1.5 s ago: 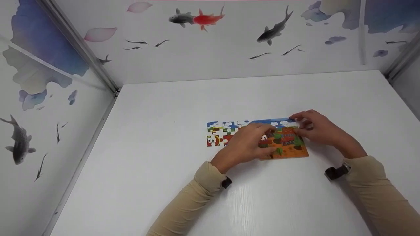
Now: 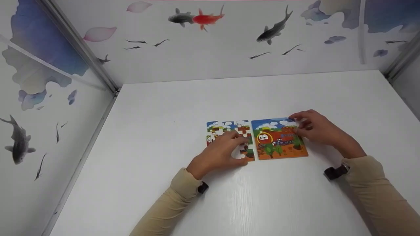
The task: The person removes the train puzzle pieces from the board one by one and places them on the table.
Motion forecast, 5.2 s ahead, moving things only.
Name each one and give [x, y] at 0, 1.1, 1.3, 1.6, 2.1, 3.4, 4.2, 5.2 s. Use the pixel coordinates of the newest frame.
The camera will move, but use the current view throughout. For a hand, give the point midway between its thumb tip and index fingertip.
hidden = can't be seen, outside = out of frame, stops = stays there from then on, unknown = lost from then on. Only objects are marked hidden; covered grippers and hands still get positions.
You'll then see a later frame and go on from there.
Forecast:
left hand: [251, 153] [257, 151] [265, 151] [274, 150] [276, 150] [280, 146] [283, 148] [288, 151]

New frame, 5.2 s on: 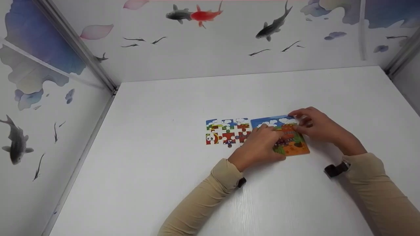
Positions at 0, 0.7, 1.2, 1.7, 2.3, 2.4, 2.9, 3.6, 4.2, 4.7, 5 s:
orange and green puzzle edge piece: [281, 148] [279, 138] [257, 133] [237, 134] [231, 148] [230, 152] [231, 154] stops
left hand: [288, 149] [284, 137] [262, 132] [242, 135] [236, 148] [237, 151] [237, 154] stops

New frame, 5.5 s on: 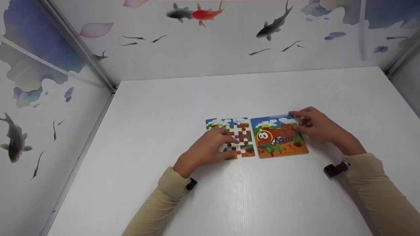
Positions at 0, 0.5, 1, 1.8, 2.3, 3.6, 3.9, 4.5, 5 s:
green cactus puzzle corner piece: [266, 151] [266, 151] [266, 151] [266, 151] [266, 150] [267, 149] [267, 145] [256, 133] [236, 132]
left hand: [241, 151] [258, 146] [269, 147] [271, 146] [271, 146] [271, 149] [272, 144] [258, 132] [240, 132]

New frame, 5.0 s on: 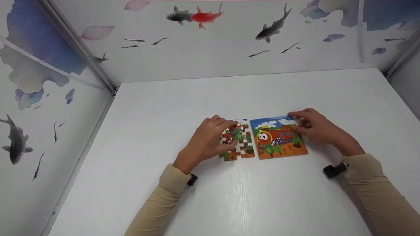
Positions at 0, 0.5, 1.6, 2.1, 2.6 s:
green cactus puzzle corner piece: [236, 133] [222, 138] [214, 155] stops
left hand: [240, 133] [226, 138] [218, 155] stops

